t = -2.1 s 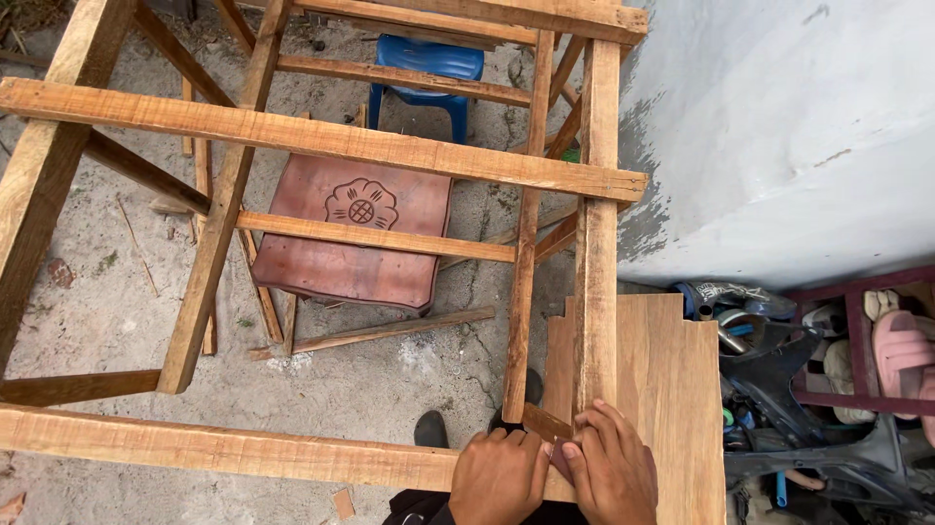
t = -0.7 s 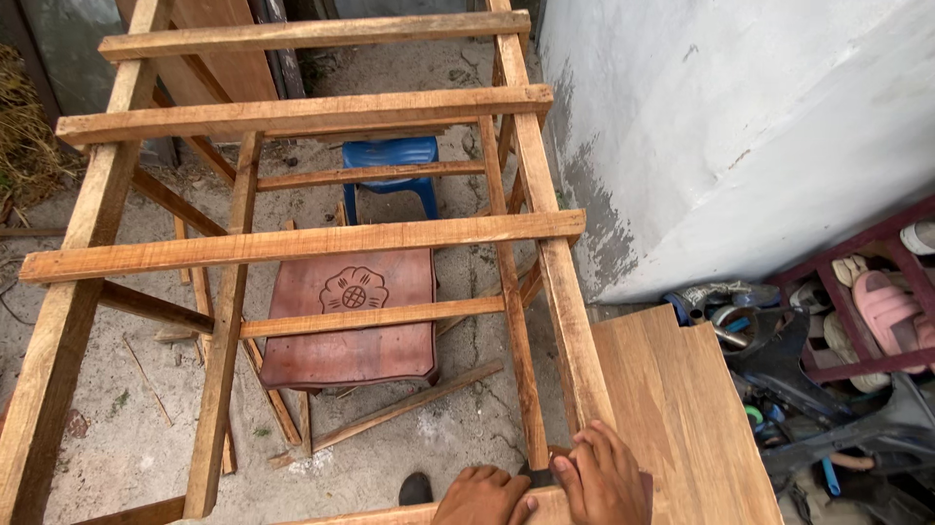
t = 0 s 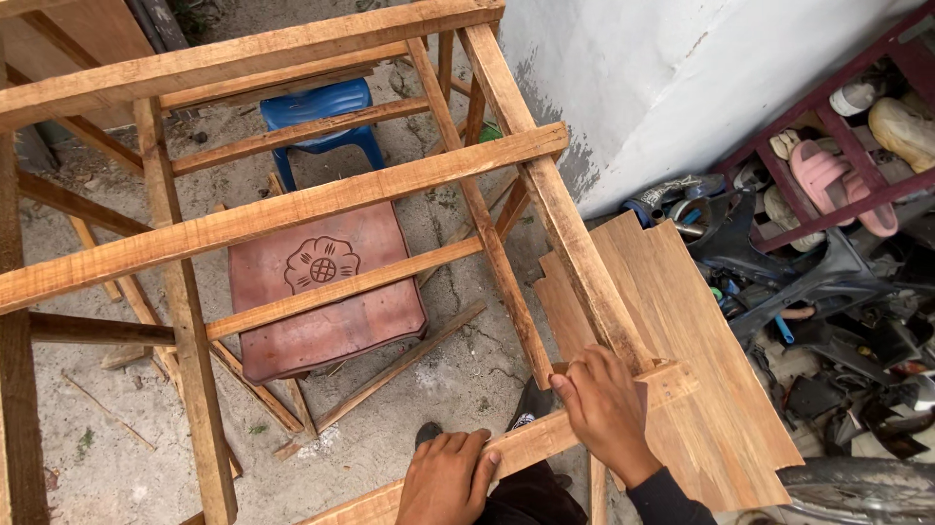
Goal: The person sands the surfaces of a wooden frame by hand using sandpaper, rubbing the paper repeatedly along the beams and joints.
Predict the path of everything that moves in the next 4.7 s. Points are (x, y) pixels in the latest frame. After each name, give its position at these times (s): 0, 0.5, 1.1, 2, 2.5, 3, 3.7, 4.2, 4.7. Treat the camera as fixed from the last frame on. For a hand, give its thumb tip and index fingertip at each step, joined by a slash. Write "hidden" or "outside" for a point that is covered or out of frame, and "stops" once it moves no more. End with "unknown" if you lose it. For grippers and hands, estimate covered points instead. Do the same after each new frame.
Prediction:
dark red piece of sandpaper: (638, 400) (606, 396) (638, 413) (536, 436) (478, 449) (453, 477) hidden hidden hidden
left hand: (492, 449)/(485, 431) (473, 442)/(465, 448) (472, 438)/(469, 445) (437, 466)/(435, 455) (435, 471)/(436, 467) (435, 510)/(431, 486) outside outside outside
right hand: (551, 379)/(566, 379) (522, 383)/(538, 382) (546, 395)/(563, 393) (531, 416)/(540, 407) (476, 446)/(472, 415) (459, 480)/(453, 439) outside/(388, 512) outside outside

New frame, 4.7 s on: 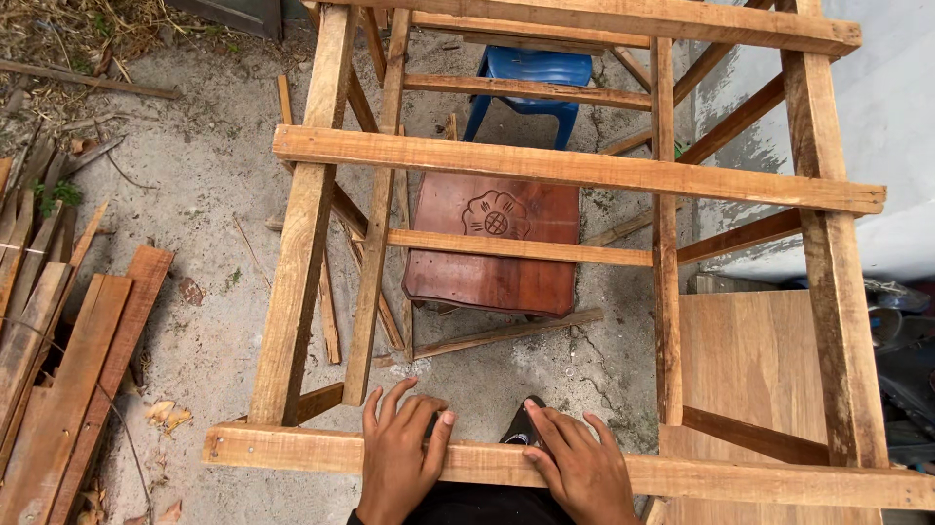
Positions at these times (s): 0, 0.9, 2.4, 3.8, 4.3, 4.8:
left hand: (446, 414)/(443, 411) (419, 411)/(416, 411) (226, 420)/(244, 408) (161, 216)/(182, 217) (187, 195)/(206, 200) (229, 200)/(252, 208)
right hand: (529, 446)/(533, 399) (447, 436)/(459, 391) (293, 418)/(322, 369) (220, 213)/(251, 213) (182, 220)/(221, 218) (197, 217)/(238, 218)

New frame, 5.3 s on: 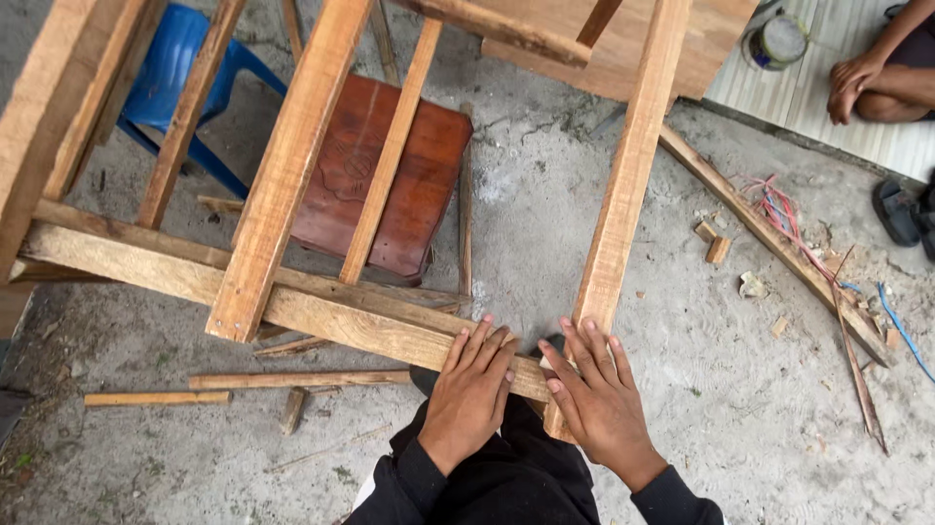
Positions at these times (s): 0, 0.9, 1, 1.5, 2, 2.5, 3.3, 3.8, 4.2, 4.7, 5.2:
dark red piece of sandpaper: hidden (544, 370) (557, 379) (609, 390) (560, 372) (571, 366) (517, 354) (497, 361) (483, 381) (462, 383) (457, 390)
left hand: (510, 363)/(512, 333) (508, 271)/(503, 271) (512, 265)/(505, 265) (558, 303)/(550, 297) (503, 285)/(490, 284) (503, 292)/(504, 285) (457, 288)/(457, 283) (443, 287)/(446, 281) (435, 318)/(438, 315) (415, 325)/(436, 311) (414, 342)/(435, 310)
right hand: (551, 374)/(545, 335) (539, 291)/(554, 283) (560, 301)/(570, 290) (621, 322)/(624, 304) (557, 297)/(567, 293) (564, 292)/(575, 286) (530, 291)/(538, 298) (524, 307)/(532, 308) (492, 315)/(505, 322) (469, 314)/(486, 319) (472, 327)/(486, 334)

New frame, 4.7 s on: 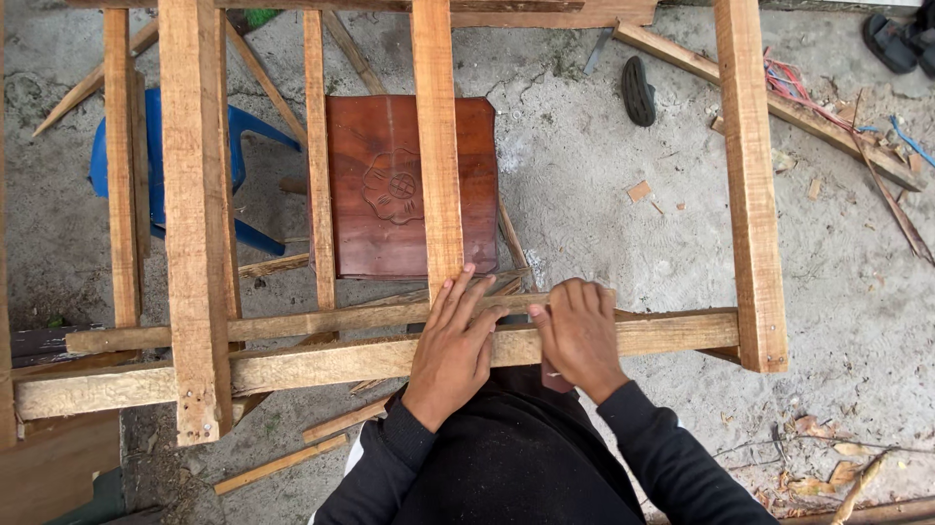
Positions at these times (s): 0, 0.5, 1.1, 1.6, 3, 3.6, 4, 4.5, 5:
dark red piece of sandpaper: (555, 375) (553, 383) (537, 388) (559, 380) (566, 291) hidden hidden hidden hidden
left hand: (489, 329)/(504, 308) (494, 346)/(503, 307) (495, 351)/(501, 302) (503, 330)/(504, 287) (441, 288)/(447, 274) (436, 286)/(445, 272) (423, 254)/(433, 243) (407, 277)/(421, 265) (413, 272)/(415, 226)
right hand: (537, 301)/(556, 302) (545, 314)/(562, 317) (542, 317)/(555, 321) (555, 298)/(557, 310) (550, 260)/(548, 253) (483, 239)/(495, 231) (502, 232)/(523, 242) (491, 256)/(503, 273) (441, 262)/(460, 274)

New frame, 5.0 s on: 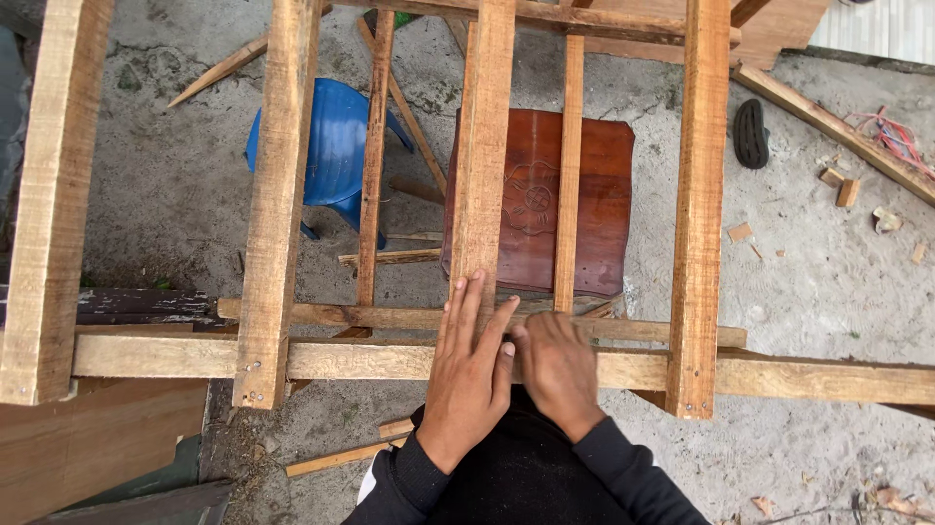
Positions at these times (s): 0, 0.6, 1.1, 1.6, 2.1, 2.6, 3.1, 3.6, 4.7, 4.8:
dark red piece of sandpaper: hidden hidden hidden hidden hidden (564, 368) (474, 368) (466, 362) (420, 387) (426, 385)
left hand: (505, 346)/(512, 297) (502, 347)/(509, 302) (491, 355)/(504, 316) (496, 360)/(495, 304) (493, 356)/(488, 300) (478, 339)/(465, 286) (417, 324)/(414, 291) (407, 318)/(413, 291) (384, 338)/(415, 322) (357, 332)/(387, 317)
right hand: (518, 329)/(530, 340) (515, 345)/(524, 349) (507, 339)/(515, 336) (542, 311)/(547, 326) (503, 335)/(505, 326) (547, 305)/(559, 321) (456, 302)/(471, 312) (420, 294)/(441, 283) (434, 310)/(450, 318) (447, 310)/(462, 323)

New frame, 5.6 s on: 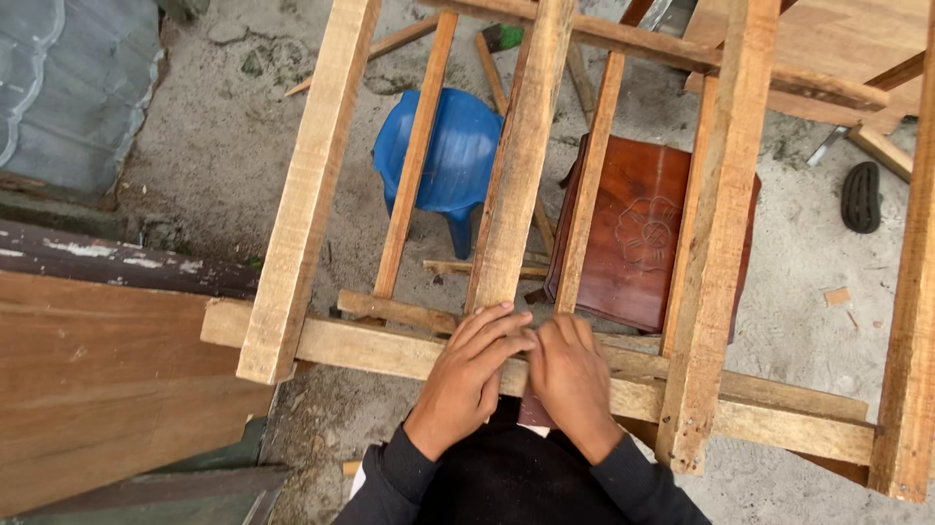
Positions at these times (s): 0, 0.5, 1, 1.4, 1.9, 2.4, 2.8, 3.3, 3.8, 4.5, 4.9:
dark red piece of sandpaper: (535, 407) (540, 386) (562, 391) (581, 395) (606, 401) (564, 414) hidden hidden hidden hidden (477, 389)
left hand: (503, 359)/(531, 343) (492, 364)/(526, 340) (499, 350)/(526, 329) (490, 339)/(519, 323) (522, 343)/(544, 334) (496, 354)/(516, 337) (478, 315)/(491, 285) (435, 304)/(437, 278) (365, 310)/(374, 291) (422, 319)/(439, 312) (417, 343)/(434, 340)
right hand: (531, 335)/(542, 334) (534, 327)/(543, 329) (544, 301)/(558, 312) (553, 290)/(561, 300) (581, 325)/(572, 338) (590, 336)/(594, 339) (532, 279)/(539, 297) (458, 268)/(477, 261) (482, 285)/(500, 279) (446, 308)/(456, 303) (482, 306)/(494, 317)

